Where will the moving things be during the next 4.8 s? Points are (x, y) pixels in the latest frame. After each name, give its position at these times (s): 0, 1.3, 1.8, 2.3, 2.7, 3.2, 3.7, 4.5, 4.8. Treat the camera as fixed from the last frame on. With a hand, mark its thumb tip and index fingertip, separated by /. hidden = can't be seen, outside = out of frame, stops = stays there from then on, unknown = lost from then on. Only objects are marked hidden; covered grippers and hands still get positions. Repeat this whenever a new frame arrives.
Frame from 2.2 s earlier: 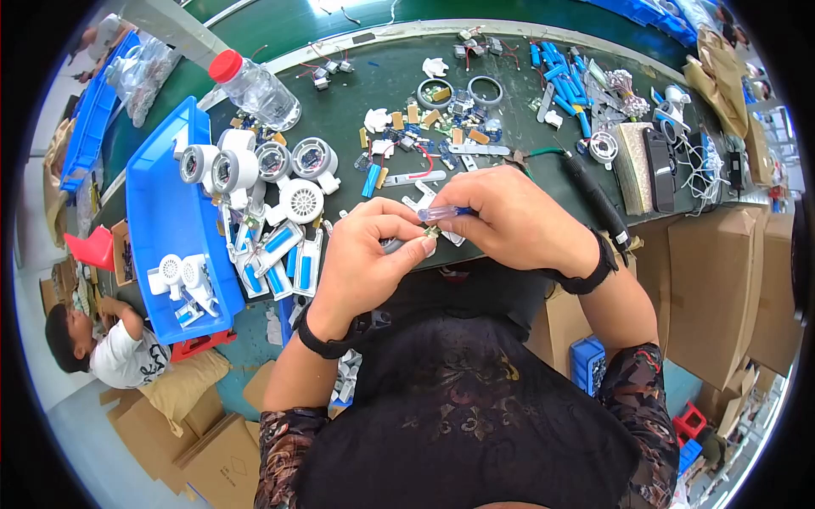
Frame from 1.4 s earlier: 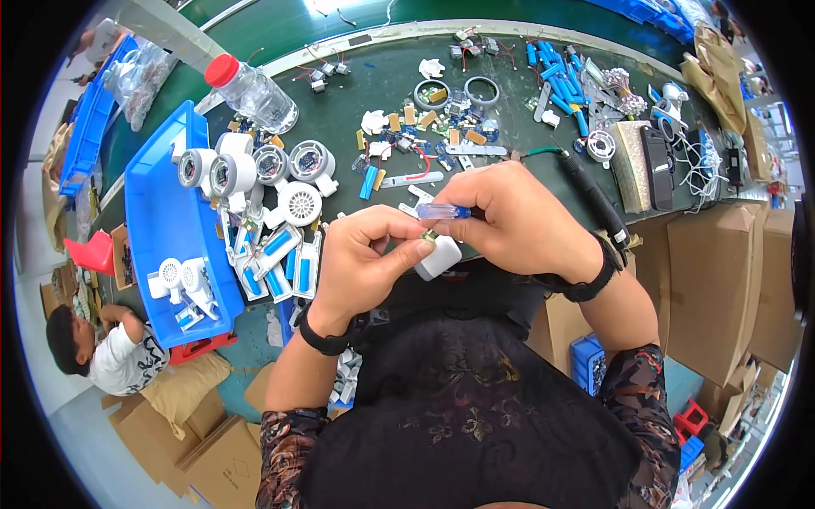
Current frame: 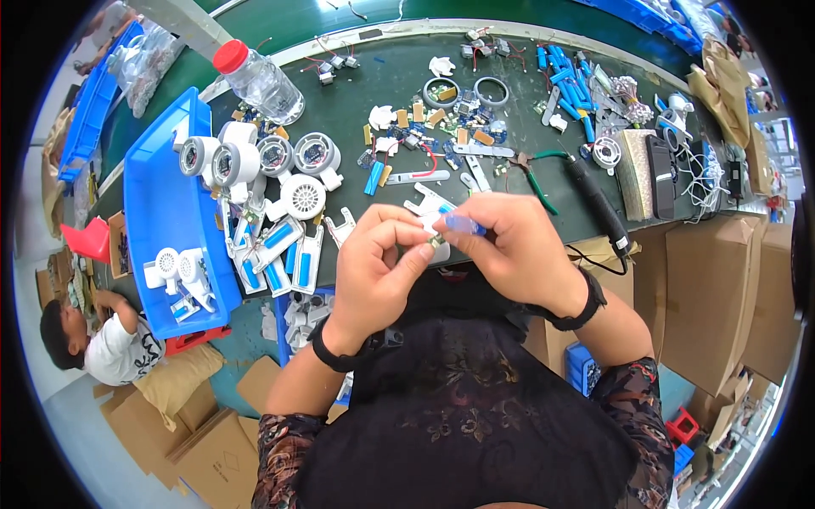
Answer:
small screwdriver with clear blue handle: (465, 225) (459, 219) (442, 208) (429, 204) (420, 207) (422, 207) (417, 212) (470, 203) (481, 206)
white mini fan head with grey ring: (436, 251) (403, 247) (412, 240) (411, 245) (411, 246) (413, 245) (412, 248) (411, 227) (415, 219)
small green circuit board: (436, 239) (369, 225) (391, 211) (398, 216) (396, 218) (399, 217) (415, 215) (437, 212) (463, 218)
left hand: (421, 250)/(423, 242) (371, 233)/(359, 205) (398, 223)/(383, 189) (391, 222)/(385, 192) (391, 222)/(388, 198) (397, 227)/(391, 201) (400, 227)/(392, 205) (431, 253)/(394, 194) (421, 243)/(411, 195)
right hand: (452, 234)/(444, 224) (447, 227)/(447, 205) (429, 215)/(426, 210) (417, 217)/(420, 211) (413, 220)/(418, 212) (417, 219)/(426, 209) (420, 221)/(423, 213) (448, 220)/(446, 212) (453, 229)/(453, 210)

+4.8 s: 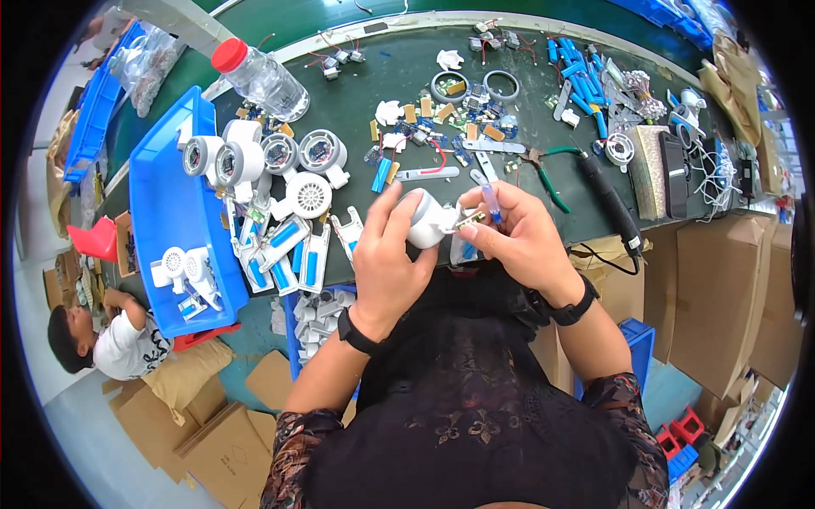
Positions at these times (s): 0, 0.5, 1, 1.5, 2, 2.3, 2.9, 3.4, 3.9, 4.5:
small screwdriver with clear blue handle: (492, 205) (512, 243) (512, 248) (502, 248) (494, 257) (494, 257) (498, 250) stops
white mini fan head with grey ring: (424, 218) (418, 219) (413, 221) (412, 224) (406, 231) (405, 227) (406, 226) (405, 222) stops
small green circuit board: (472, 216) (474, 269) (467, 267) (462, 268) (455, 276) (457, 273) (460, 269) (462, 268) (462, 270) (467, 257)
left hand: (430, 242)/(419, 193) (438, 250)/(397, 187) (426, 250)/(372, 185) (419, 250)/(373, 189) (422, 256)/(378, 195) (424, 252)/(379, 193) stops
right hand: (463, 228)/(463, 209) (480, 269)/(473, 265) (472, 270)/(466, 267) (466, 274)/(463, 269) (460, 281)/(457, 276) (462, 277)/(457, 273) (463, 270)/(459, 267) (465, 270)/(460, 265) (467, 271)/(461, 268) (476, 260)/(463, 251)

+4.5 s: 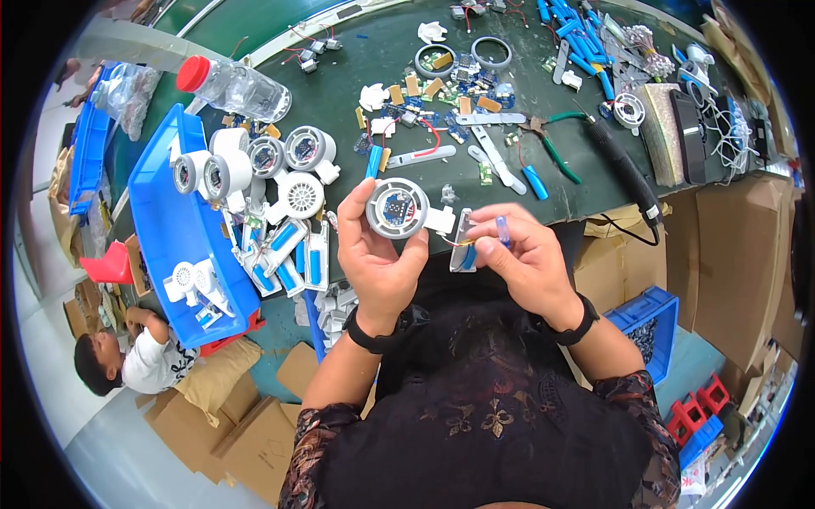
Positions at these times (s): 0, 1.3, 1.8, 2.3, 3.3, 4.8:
small screwdriver with clear blue handle: (503, 232) (518, 249) (520, 244) (528, 254) (540, 255) (563, 258)
white mini fan head with grey ring: (397, 209) (415, 214) (416, 211) (415, 210) (407, 206) (422, 214)
left hand: (421, 231)/(371, 179) (433, 237)/(390, 179) (435, 235)/(390, 180) (437, 234)/(388, 178) (429, 229)/(409, 221) (437, 231)/(414, 211)
right hand: (480, 244)/(467, 235) (471, 254)/(472, 238) (468, 251)/(475, 235) (482, 251)/(476, 238) (505, 263)/(491, 242) (533, 267)/(517, 250)

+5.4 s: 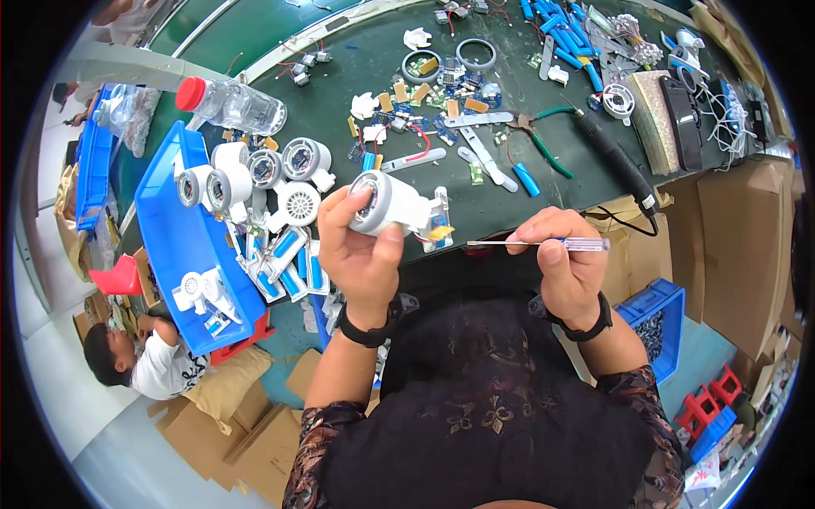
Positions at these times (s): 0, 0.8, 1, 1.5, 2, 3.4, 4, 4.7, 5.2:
small screwdriver with clear blue handle: (565, 243) (462, 217) (479, 213) (491, 205) (497, 203) (501, 203) (480, 210) (466, 216) (457, 229)
white mini fan head with grey ring: (383, 204) (389, 195) (373, 190) (372, 193) (373, 193) (368, 199) (390, 218) (401, 213) (400, 213)
small green circuit board: (439, 233) (435, 214) (435, 211) (447, 213) (446, 210) (452, 214) (450, 215) (444, 215) (442, 217)
left hand: (396, 229)/(366, 193) (384, 209)/(364, 176) (383, 205)/(353, 176) (389, 210)/(354, 180) (390, 213)/(357, 182) (397, 213)/(337, 183) (406, 231)/(379, 205) (435, 221)/(429, 215) (433, 220)/(429, 219)
right hand: (542, 245)/(523, 240) (438, 227)/(428, 203) (440, 230)/(433, 222) (455, 216)/(440, 200) (462, 211)/(446, 200) (469, 213)/(453, 203) (453, 219)/(452, 213) (455, 221)/(454, 205) (460, 219)/(453, 210)

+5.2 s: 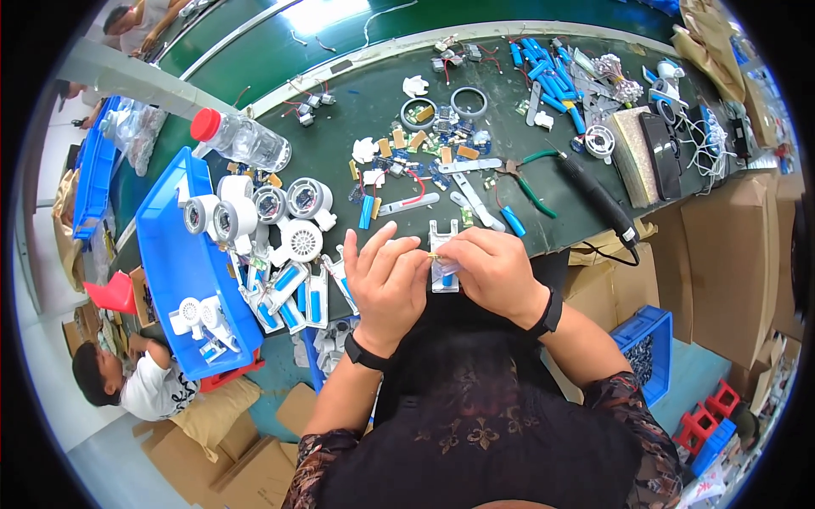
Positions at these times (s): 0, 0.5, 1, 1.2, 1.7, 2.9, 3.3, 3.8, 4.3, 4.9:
small screwdriver with clear blue handle: (448, 267) (501, 240) (456, 166) (400, 149) (373, 139) (475, 249) (473, 244) (471, 230) stops
white mini fan head with grey ring: (395, 252) (395, 252) (394, 252) (408, 255) (421, 246) (389, 250) stops
small green circuit board: (434, 256) (479, 233) hidden hidden hidden hidden hidden hidden hidden hidden
small green circuit board with tan pad: hidden hidden hidden hidden (358, 154) (435, 248) (433, 245) (430, 235) stops
white fan handle shell with blue battery: (444, 263) (459, 243) (452, 247) stops
blue cylindrical battery: (367, 211) (367, 211) (367, 211) (367, 211) (365, 192) hidden hidden hidden hidden hidden
left hand: (426, 258)/(422, 258) (402, 249)/(397, 248) (432, 264)/(431, 261) (431, 263)/(430, 258) (437, 267)/(442, 264) (411, 258)/(407, 247) (415, 257)/(413, 250) stops
right hand: (451, 258)/(445, 250) (487, 237)/(482, 228) (449, 175)/(457, 156) (387, 167)/(407, 149) (367, 164)/(379, 164) (456, 252)/(447, 243) (453, 250)/(447, 241) (443, 240)/(435, 215) (442, 240)/(438, 221) (440, 242)/(437, 230)

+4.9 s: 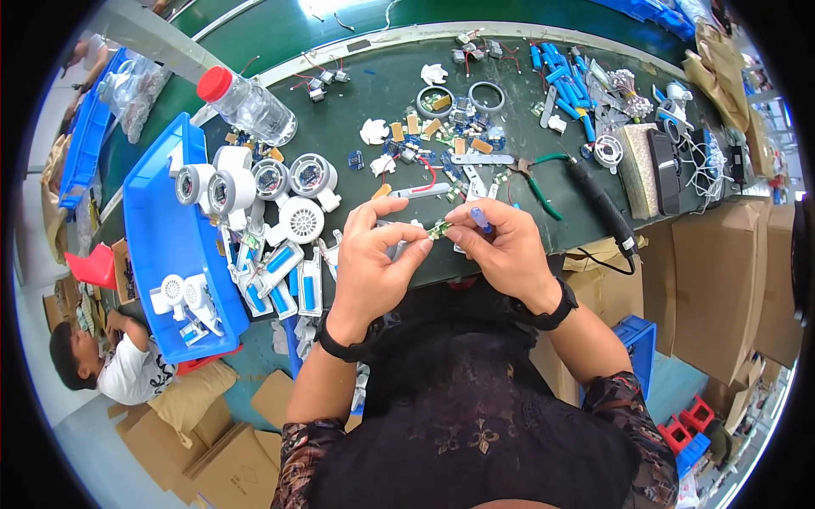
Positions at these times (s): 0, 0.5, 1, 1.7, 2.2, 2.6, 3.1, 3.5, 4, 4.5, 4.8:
white mini fan head with grey ring: (395, 238) (400, 239) (400, 239) (403, 241) (403, 241) (404, 242) (405, 243) (405, 247) (411, 245) (401, 244) (400, 240)
small green circuit board with tan pad: (439, 229) (441, 232) (442, 233) (442, 230) (445, 228) (445, 228) (445, 231) (445, 235) (448, 228) (453, 234) (457, 231)
left hand: (425, 245)/(421, 237) (428, 247)/(425, 239) (426, 247)/(425, 239) (427, 245)/(426, 236) (427, 242)/(425, 234) (429, 242)/(427, 233) (431, 242)/(428, 233) (431, 245)/(429, 235) (431, 241)/(428, 231) (426, 256)/(379, 193) (418, 256)/(385, 213)

